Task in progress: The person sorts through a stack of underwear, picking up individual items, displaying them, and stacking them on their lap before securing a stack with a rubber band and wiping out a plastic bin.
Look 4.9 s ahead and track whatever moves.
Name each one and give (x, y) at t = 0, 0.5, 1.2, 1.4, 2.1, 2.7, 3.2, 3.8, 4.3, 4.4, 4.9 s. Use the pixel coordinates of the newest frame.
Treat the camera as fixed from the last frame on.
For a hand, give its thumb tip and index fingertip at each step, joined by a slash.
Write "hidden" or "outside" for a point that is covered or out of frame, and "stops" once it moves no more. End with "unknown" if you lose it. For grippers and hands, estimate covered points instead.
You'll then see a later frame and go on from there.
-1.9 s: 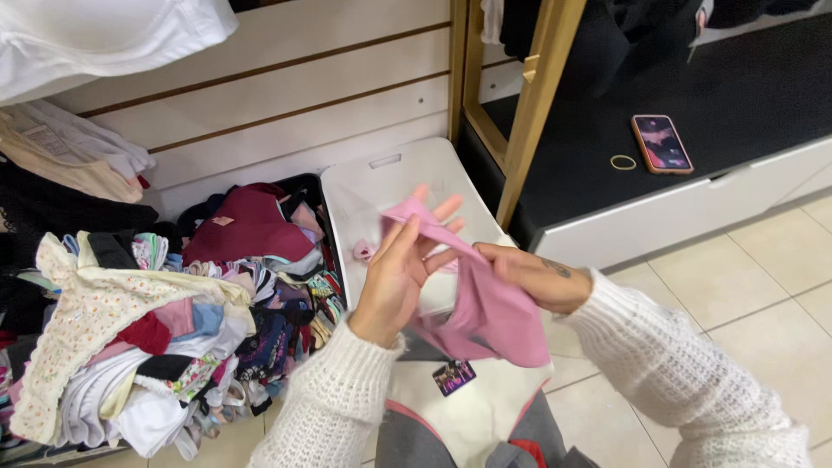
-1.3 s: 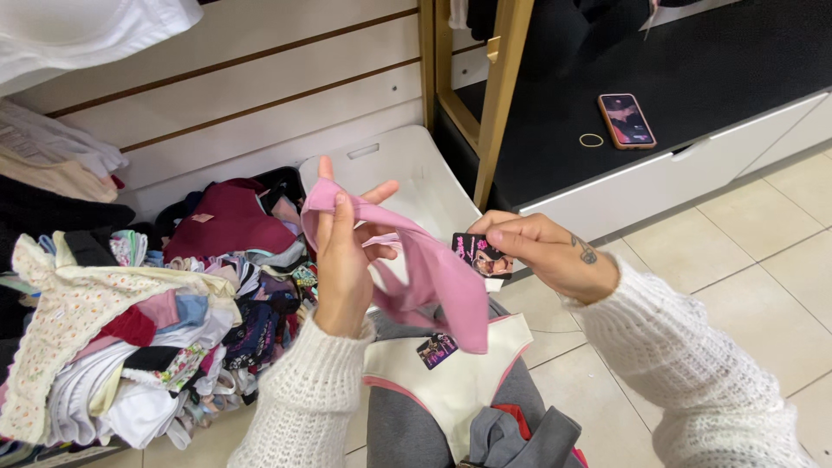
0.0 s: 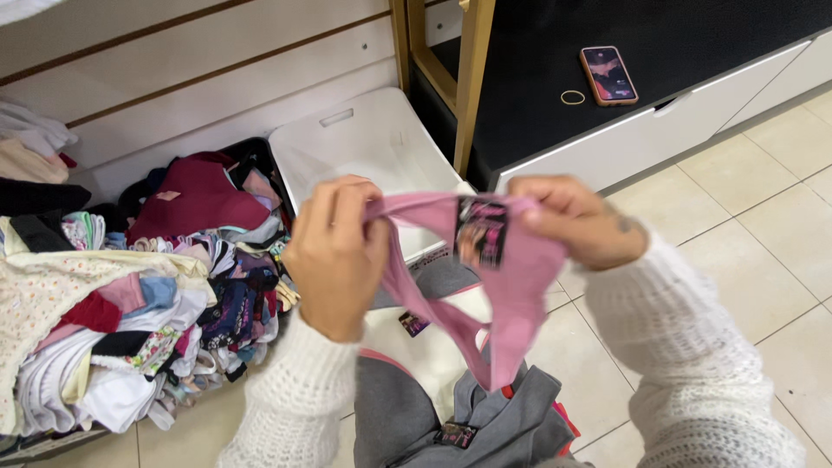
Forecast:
mauve pink thong with black tag: (501, 260) (452, 294) (494, 460) (501, 467) (494, 449) (485, 425) stops
light pink lace-trimmed thong: (373, 218) (373, 218) (373, 218) (373, 218) (369, 200) (589, 319) (758, 373) outside outside outside outside
left hand: (371, 214)/(382, 201) (312, 284)/(304, 299) outside/(405, 463) outside (353, 373)/(357, 361) (515, 356)/(527, 348) (703, 366)/(722, 341) outside outside outside (798, 319)/outside
right hand: (514, 230)/(514, 238) (634, 299)/(601, 285) (559, 407)/(551, 420) (488, 274)/(495, 282) (362, 208)/(359, 199) (654, 311)/(626, 265) outside outside (796, 412)/(809, 389) (827, 409)/outside outside

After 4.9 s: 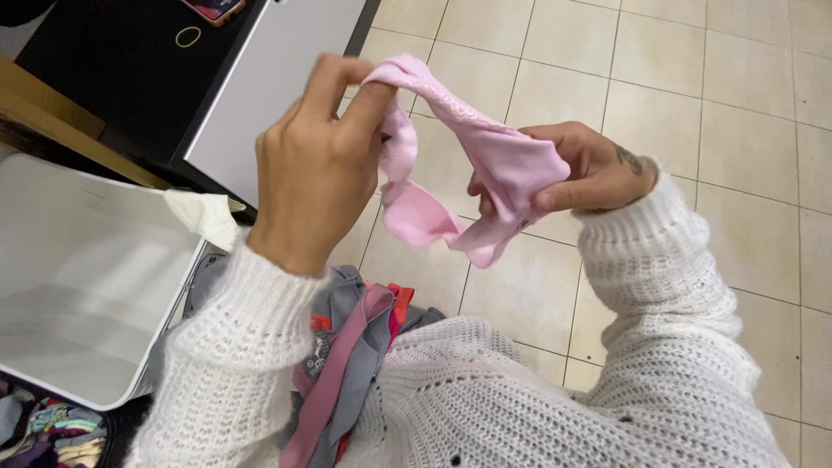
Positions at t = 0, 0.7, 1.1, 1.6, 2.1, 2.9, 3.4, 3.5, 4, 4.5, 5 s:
light pink lace-trimmed thong: (487, 162) (561, 261) (601, 300) (672, 338) (643, 352) (799, 385) (587, 251) (551, 240) (420, 199) (243, 292) (190, 402)
left hand: (362, 126)/(392, 100) (464, 228)/(444, 225) (589, 277)/(588, 275) (486, 339)/(475, 324) (624, 339)/(588, 315) (483, 237)/(406, 226) (308, 224)/(316, 213) (308, 227)/(281, 206) (227, 208)/(168, 221) (71, 407)/(12, 384) outside
right hand: (538, 215)/(491, 193) (660, 318)/(619, 290) (594, 275)/(557, 255) (783, 349)/(768, 311) (615, 352)/(569, 280) outside (752, 218)/(780, 199) (706, 197)/(742, 163) (608, 99)/(644, 88) (394, 84)/(406, 67) (318, 153)/(313, 133)

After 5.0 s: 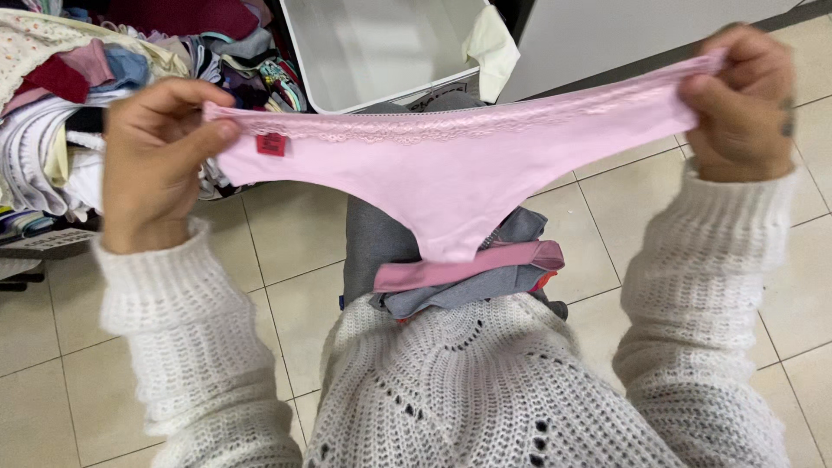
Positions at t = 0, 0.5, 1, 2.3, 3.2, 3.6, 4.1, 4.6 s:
light pink lace-trimmed thong: (452, 166) (441, 188) (438, 189) (439, 220) stops
cream and coral underwear stack: (417, 154) (417, 154) (417, 154) (433, 184) (489, 291) (476, 290) (468, 284) (467, 282)
left hand: (247, 135)/(229, 104) (337, 143)/(325, 135) (351, 147)/(341, 148) (354, 149)/(350, 165) (261, 276)/(274, 285) (361, 278)/(360, 278) (370, 274)/(357, 266) (373, 273)/(362, 263)
right hand: (683, 97)/(705, 76) (520, 121)/(522, 121) (514, 125)/(515, 130) (507, 140)/(505, 150) (687, 236)/(685, 232) (577, 225)/(569, 218) (539, 226)/(536, 220) (535, 226)/(531, 212)

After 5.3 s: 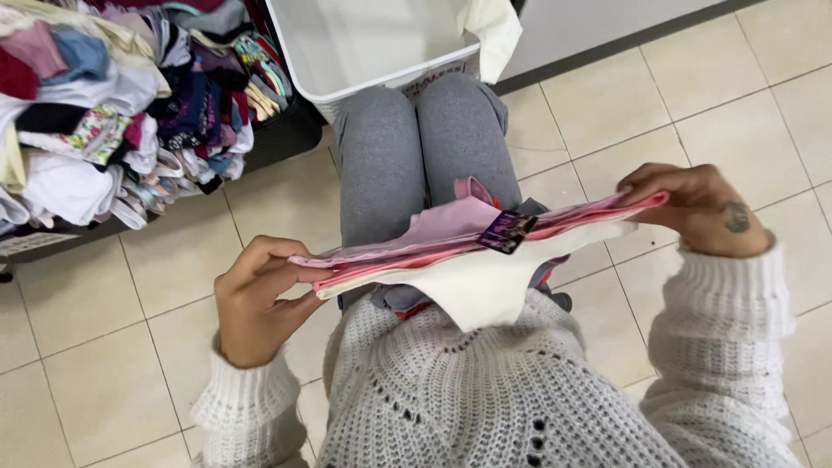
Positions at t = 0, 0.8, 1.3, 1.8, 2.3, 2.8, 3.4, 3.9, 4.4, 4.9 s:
mauve pink thong with black tag: (471, 190) (471, 190) (471, 190) (471, 190) (471, 190) (471, 190) (485, 242) (507, 176) (521, 195) (594, 111)
light pink lace-trimmed thong: (449, 224) outside outside (643, 23) (400, 251) stops
cream and coral underwear stack: (478, 273) (589, 94) outside (479, 132) (370, 134) (372, 94) (416, 136) stops
left hand: (337, 284)/(329, 269) (311, 86)/(286, 74) outside (205, 142)/(174, 130) (263, 117)/(263, 104) (422, 230)/(414, 176) (442, 291)/(430, 268) (376, 186)/(357, 186) (340, 169)/(312, 147) (397, 105)/(399, 106)
right hand: (629, 225)/(619, 211) (792, 38)/outside outside (699, 45)/(762, 8) (461, 82)/(471, 75) (484, 76)/(501, 72) (528, 262)/(540, 248) (604, 185)/(635, 197) (732, 241)/(726, 211) (681, 111)/(728, 130)

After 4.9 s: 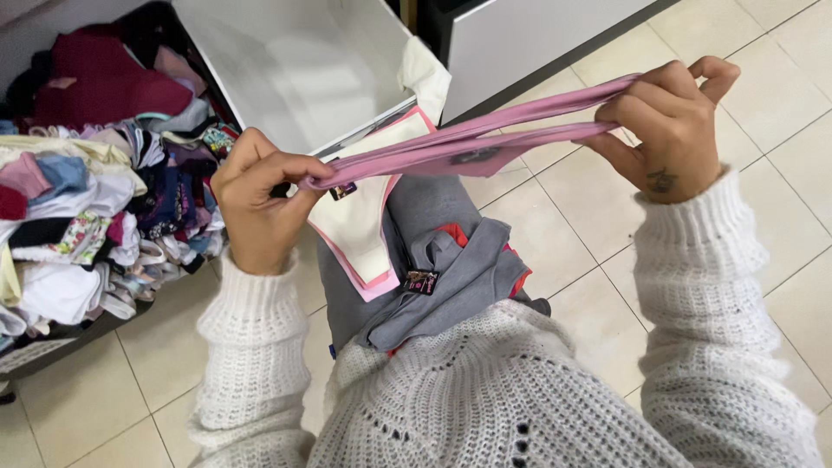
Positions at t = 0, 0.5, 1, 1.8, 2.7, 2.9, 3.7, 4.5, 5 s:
mauve pink thong with black tag: (474, 146) (555, 211) (668, 182) (678, 234) (648, 213) (676, 289) (621, 211) (496, 159) (377, 159)
left hand: (329, 168)/(328, 169) (397, 167)/(382, 160) (604, 205)/(615, 185) (607, 251)/(621, 234) (521, 172)/(530, 150) (517, 203)/(535, 188) (427, 143)/(407, 108) (340, 141)/(347, 131) (201, 197)/(230, 204)
right hand: (571, 126)/(613, 133) (760, 220)/(770, 201) (641, 260)/(671, 261) (787, 210)/(772, 235) (803, 285)/(814, 283) outside (747, 222)/outside (667, 117)/(676, 119) (534, 100)/(547, 96)

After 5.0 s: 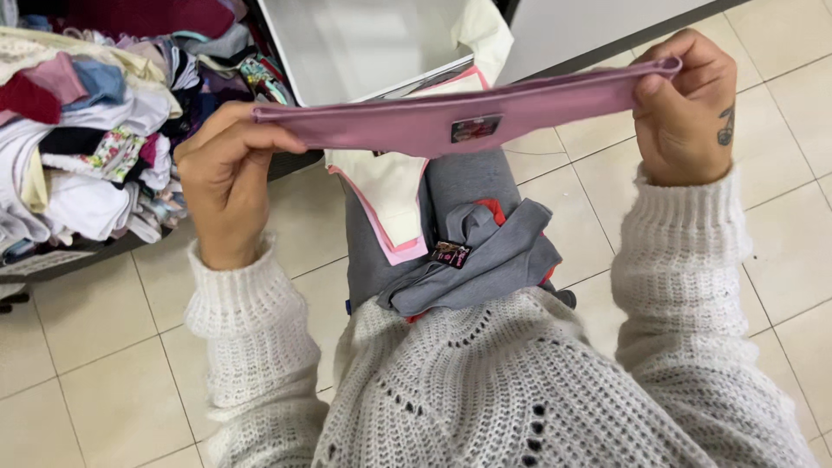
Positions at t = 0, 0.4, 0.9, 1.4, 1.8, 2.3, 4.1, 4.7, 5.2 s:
mauve pink thong with black tag: (462, 121) (386, 153) (378, 143) (391, 144) stops
gray thong with black tag: (481, 264) (481, 264) (481, 264) (481, 264) (485, 272) (502, 211) (581, 185) (504, 257) (470, 161)
left hand: (269, 133)/(298, 145) (288, 154)/(278, 133) (347, 156)/(335, 129) (433, 250)/(408, 193) (423, 323)/(407, 303) (401, 321)/(359, 289) (475, 302)/(447, 270) (424, 394)/(396, 389) (342, 217)/(307, 206)
right hand: (639, 81)/(653, 78) (486, 98)/(487, 92) (458, 98)/(470, 107) (509, 163)/(520, 166) (533, 231)/(536, 223) (691, 185)/(719, 163) unknown

